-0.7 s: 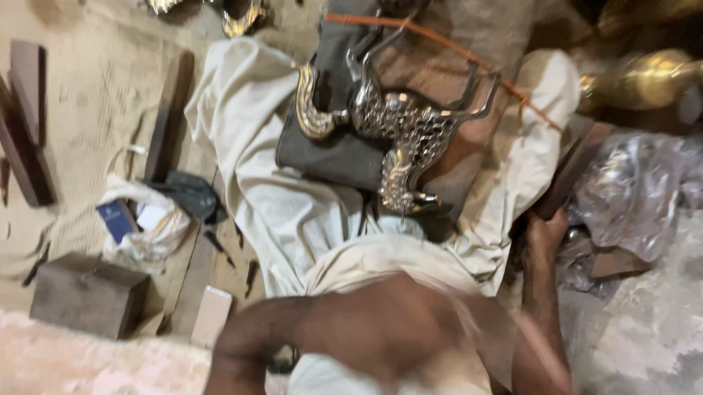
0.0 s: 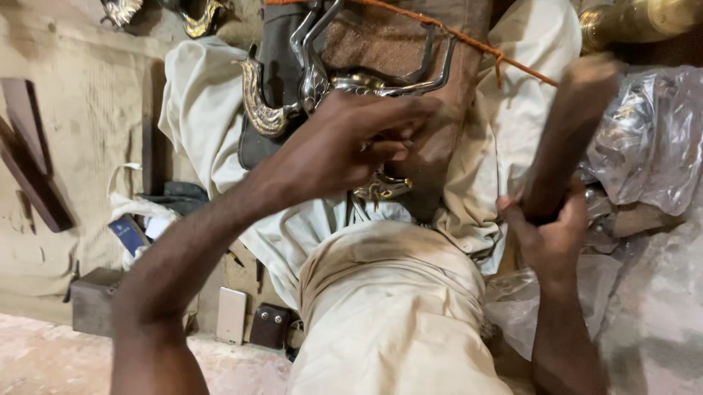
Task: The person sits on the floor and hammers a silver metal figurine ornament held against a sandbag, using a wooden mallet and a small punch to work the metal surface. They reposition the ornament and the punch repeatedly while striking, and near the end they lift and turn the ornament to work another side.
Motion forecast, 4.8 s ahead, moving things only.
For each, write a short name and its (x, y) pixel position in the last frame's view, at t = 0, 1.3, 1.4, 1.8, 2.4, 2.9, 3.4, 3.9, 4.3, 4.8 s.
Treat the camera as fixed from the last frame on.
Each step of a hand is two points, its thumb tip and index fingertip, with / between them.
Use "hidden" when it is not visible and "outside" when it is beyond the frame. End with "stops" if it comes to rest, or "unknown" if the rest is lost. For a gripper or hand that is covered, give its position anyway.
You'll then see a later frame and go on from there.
silver horse figurine: (357, 90) (357, 90) (357, 90) (357, 90) (357, 90) (357, 90) (357, 90) (357, 90) (365, 95) (331, 94)
wooden mallet stick: (566, 137) (514, 177) (594, 188) (530, 150) (560, 165) (558, 135) (533, 134) hidden hidden hidden
small metal punch: hidden (439, 152) (447, 157) (436, 128) (443, 146) (434, 133) (424, 118) (257, 171) (336, 187) (284, 175)
orange cord: (439, 26) (439, 26) (439, 26) (439, 26) (439, 26) (439, 26) (439, 26) (439, 26) outside outside
left hand: (399, 150)/(434, 106) (403, 155)/(467, 131) (396, 154)/(459, 136) (401, 144)/(439, 118) (389, 159)/(450, 130) (388, 151)/(421, 119) (377, 148)/(407, 108) (278, 186)/(260, 156) (376, 188)/(360, 188) (345, 187)/(309, 177)
right hand: (503, 198)/(541, 185) (516, 202)/(544, 177) (519, 202)/(551, 178) (536, 195)/(566, 159) (527, 197)/(554, 174) (544, 180)/(577, 155) (542, 168)/(566, 135) (535, 137)/(554, 117) (456, 70)/outside (434, 41)/(439, 19)

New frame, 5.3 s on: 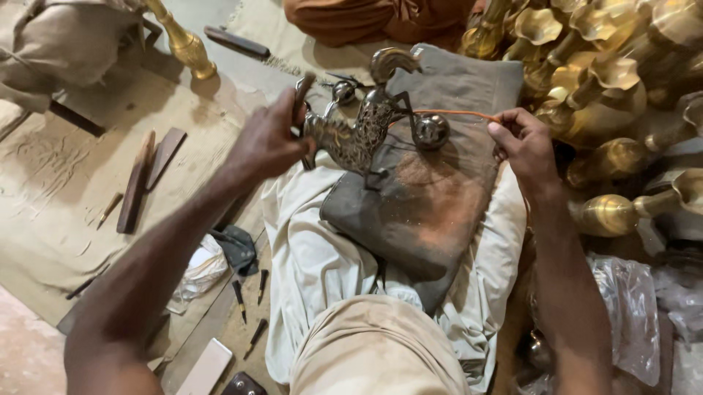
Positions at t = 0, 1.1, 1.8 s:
silver horse figurine: (368, 126) (412, 205) (400, 199)
small metal punch: (301, 104) hidden (403, 272)
orange cord: (472, 114) (428, 102) (459, 173)
left hand: (317, 138)/(302, 116) (374, 267)/(373, 255) (406, 263)/(398, 257)
right hand: (475, 103)/(476, 103) (427, 112)/(424, 115) (510, 316)/(511, 303)

